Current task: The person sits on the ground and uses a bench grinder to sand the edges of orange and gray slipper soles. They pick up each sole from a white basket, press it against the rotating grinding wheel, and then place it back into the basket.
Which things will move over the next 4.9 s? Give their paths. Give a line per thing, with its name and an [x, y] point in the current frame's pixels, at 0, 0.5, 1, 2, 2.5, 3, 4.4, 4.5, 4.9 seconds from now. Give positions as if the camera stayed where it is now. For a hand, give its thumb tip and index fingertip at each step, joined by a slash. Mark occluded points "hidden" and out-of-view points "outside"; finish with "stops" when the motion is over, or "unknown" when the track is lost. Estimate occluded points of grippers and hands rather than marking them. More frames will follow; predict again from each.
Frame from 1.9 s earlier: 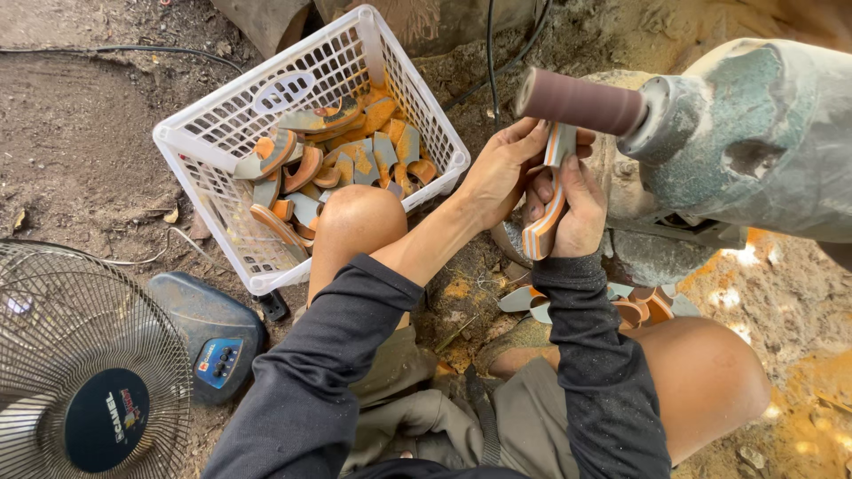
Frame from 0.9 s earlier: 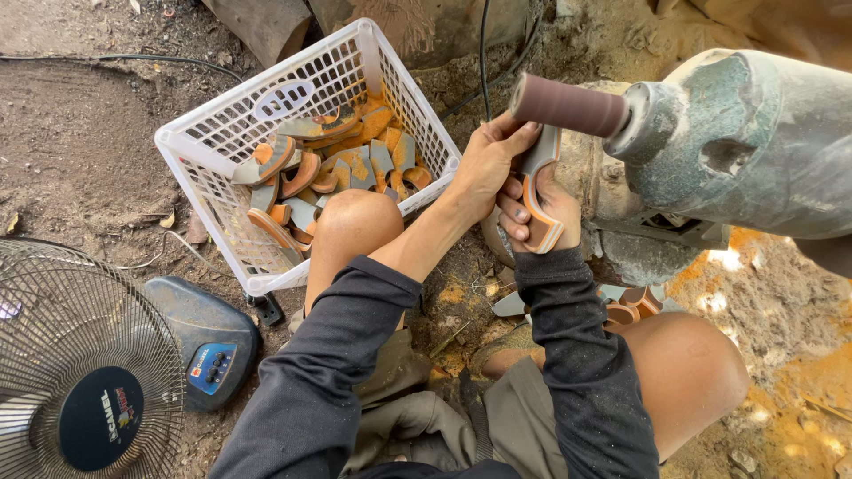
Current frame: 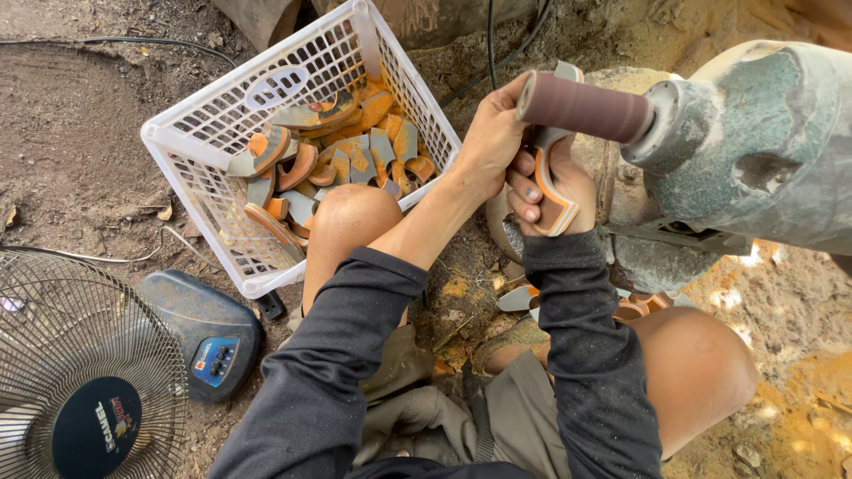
orange and gray knife-shaped piece: [549, 157] [543, 198] [535, 288] hidden hidden hidden hidden hidden hidden
orange and gray knife-shaped piece: [300, 165] [300, 165] [300, 165] [411, 145] [522, 193] [525, 184] [537, 182] [540, 181] [550, 137]
left hand: [547, 97]/[560, 80] [548, 142]/[561, 123] [381, 122]/[381, 115] [412, 116]/[414, 81] [517, 160]/[528, 154] [526, 148]/[546, 135] [540, 133]/[559, 135] [539, 129]/[554, 133] [544, 97]/[554, 94]
right hand: [575, 133]/[532, 139] [561, 187]/[518, 184] [546, 301]/[552, 285] [470, 285]/[498, 210] [490, 216]/[494, 204] [491, 207]/[493, 203] [502, 218]/[505, 215] [508, 223]/[512, 213] [522, 175]/[526, 168]

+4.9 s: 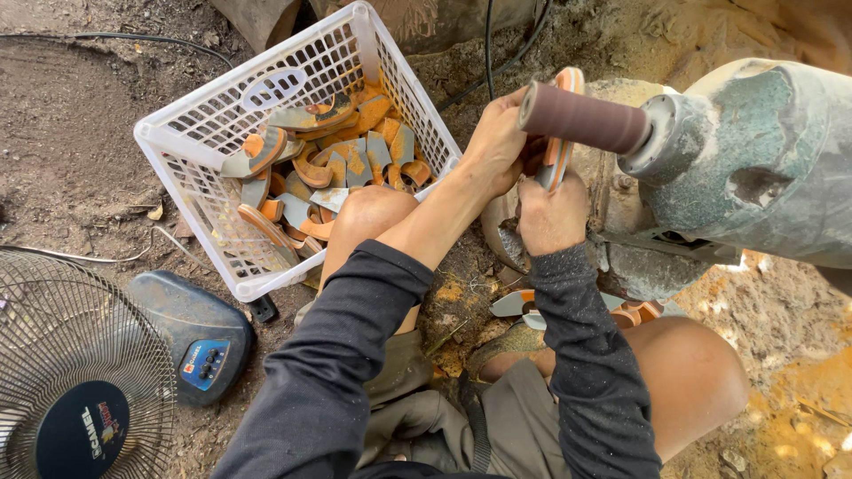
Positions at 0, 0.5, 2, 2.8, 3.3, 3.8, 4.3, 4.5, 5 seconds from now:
orange and gray knife-shaped piece: [559, 144] [572, 95] [554, 206] [539, 196] [545, 170] [557, 111] [546, 150] [542, 162] [541, 187]
left hand: [552, 103]/[561, 100] [560, 59]/[570, 65] [554, 172]/[569, 155] [556, 151]/[570, 140] [548, 115]/[562, 112] [546, 55]/[561, 65] [550, 90]/[561, 89] [539, 107]/[557, 94] [540, 133]/[556, 135]
right hand: [530, 180]/[533, 173] [542, 149]/[553, 121] [496, 224]/[495, 223] [466, 208]/[480, 180] [492, 203]/[485, 211] [519, 163]/[513, 175] [501, 185]/[497, 200] [495, 191]/[492, 202] [482, 213]/[477, 220]

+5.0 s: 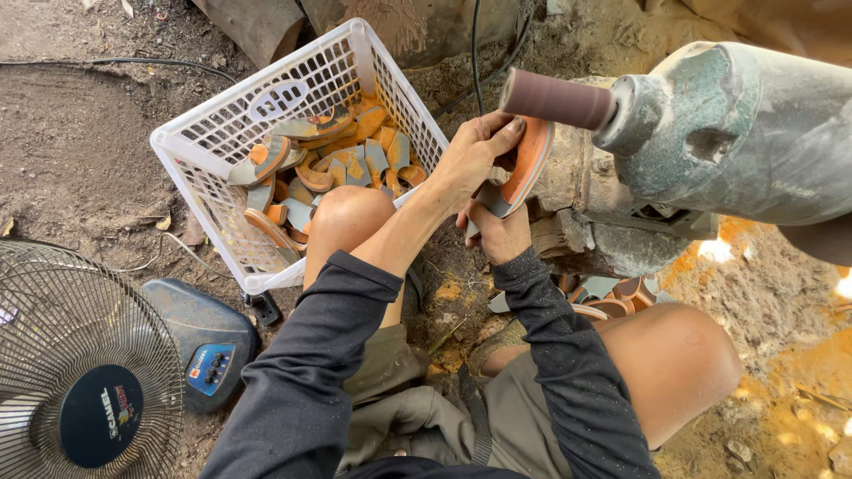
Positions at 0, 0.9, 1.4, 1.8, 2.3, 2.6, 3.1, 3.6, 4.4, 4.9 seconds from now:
orange and gray knife-shaped piece: [522, 173] [520, 174] [530, 137] [533, 108] [525, 124] [524, 154] [530, 185] [541, 200] [548, 184] [548, 186]
left hand: [518, 124]/[534, 126] [522, 129]/[529, 137] [514, 81]/[530, 87] [520, 54]/[533, 62] [506, 73]/[517, 69] [511, 96]/[528, 104] [524, 140]/[543, 141] [515, 149]/[543, 131] [523, 138]/[543, 114] [525, 129]/[544, 116]
right hand: [469, 200]/[465, 208] [445, 195]/[436, 188] [487, 168]/[484, 162] [498, 143]/[493, 146] [490, 157]/[486, 158] [478, 184]/[473, 184] [473, 221]/[475, 211] [556, 222]/[553, 221] [569, 199]/[563, 207] [571, 195]/[555, 210]

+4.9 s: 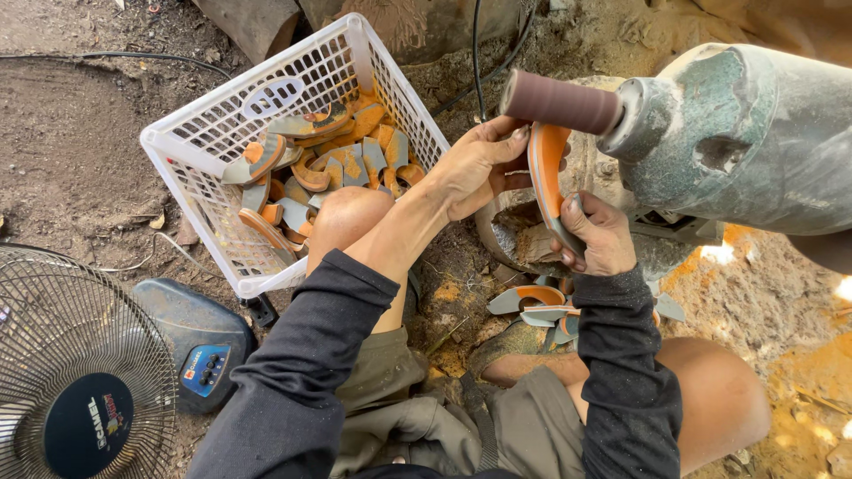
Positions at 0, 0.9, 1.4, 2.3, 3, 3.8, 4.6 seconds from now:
orange and gray knife-shaped piece: [550, 190] [556, 137] [559, 106] [546, 195] [535, 190] [544, 163] [551, 137]
left hand: [527, 131]/[547, 118] [540, 61]/[549, 53] [541, 47]/[545, 31] [522, 144]/[540, 117] [528, 144]/[550, 125] [531, 87]/[550, 99] [544, 71]/[549, 73]
right hand: [573, 200]/[556, 214] [583, 142]/[549, 156] [577, 129]/[555, 132] [574, 204]/[556, 216] [548, 210]/[527, 203] [563, 173]/[535, 185] [565, 149]/[536, 160]

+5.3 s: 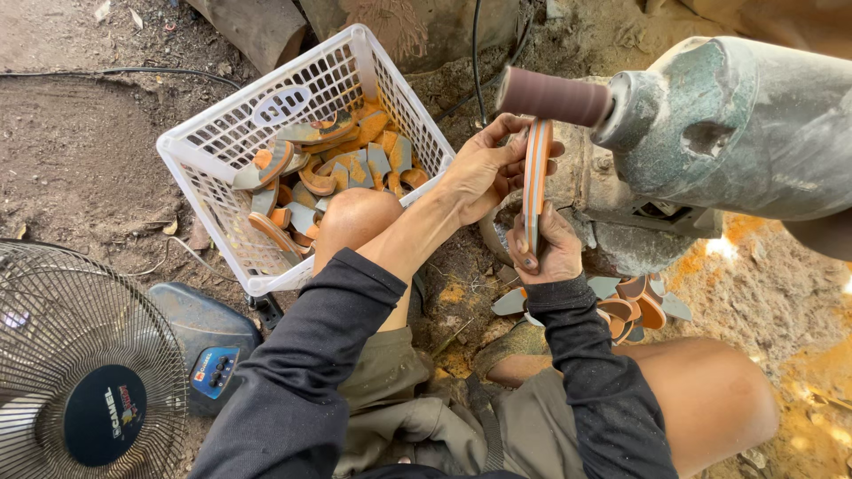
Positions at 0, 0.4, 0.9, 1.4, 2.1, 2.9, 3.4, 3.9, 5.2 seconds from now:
orange and gray knife-shaped piece: [535, 186] [542, 191] [535, 203] [527, 182] [529, 170] [535, 193] [517, 152] [559, 95] [554, 122]
left hand: [523, 134]/[529, 123] [527, 153]/[546, 132] [524, 147]/[540, 143] [525, 124]/[546, 123] [536, 114]/[548, 127] [539, 139]/[559, 137] [507, 114]/[525, 104] [541, 108]/[546, 113] [535, 125]/[550, 113]
right hand: [554, 200]/[525, 207] [555, 213]/[526, 201] [564, 175]/[528, 169] [551, 154]/[516, 165] [559, 132]/[525, 157] [565, 176]/[526, 184] [494, 187]/[500, 193] [526, 143]/[522, 151] [523, 171]/[527, 179]

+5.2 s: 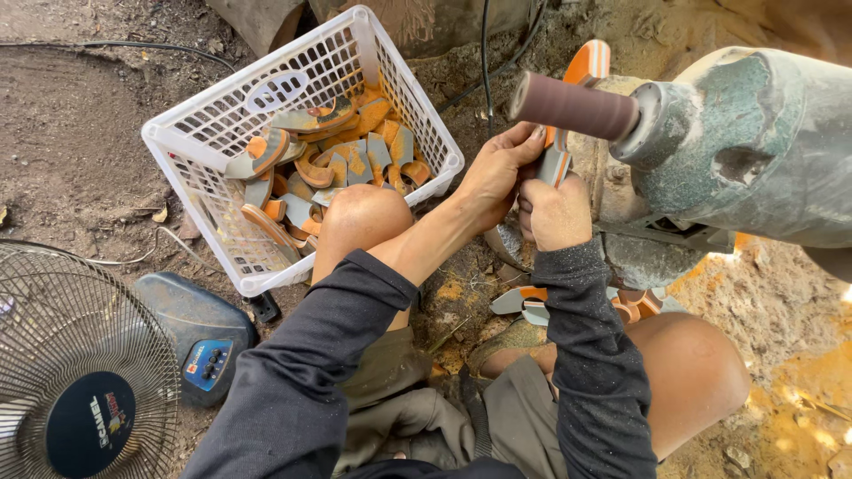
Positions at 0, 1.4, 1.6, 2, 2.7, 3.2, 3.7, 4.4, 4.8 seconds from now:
orange and gray knife-shaped piece: [562, 133] [553, 156] [565, 135] [550, 168] [564, 135] [568, 127] [553, 152] [547, 173] [558, 136]
left hand: [542, 134]/[558, 123] [536, 150]/[554, 146] [549, 125]/[564, 124] [536, 153]/[556, 153] [543, 125]/[557, 117] [551, 105]/[561, 102] [533, 130]/[545, 122] [519, 149]/[539, 141] [540, 116]/[557, 108]
right hand: [527, 183]/[530, 190] [546, 190]/[565, 205] [545, 170]/[565, 175] [546, 195]/[563, 205] [551, 173]/[555, 167] [543, 163]/[560, 144] [553, 190]/[553, 181] [559, 210]/[552, 201] [548, 175]/[548, 165]

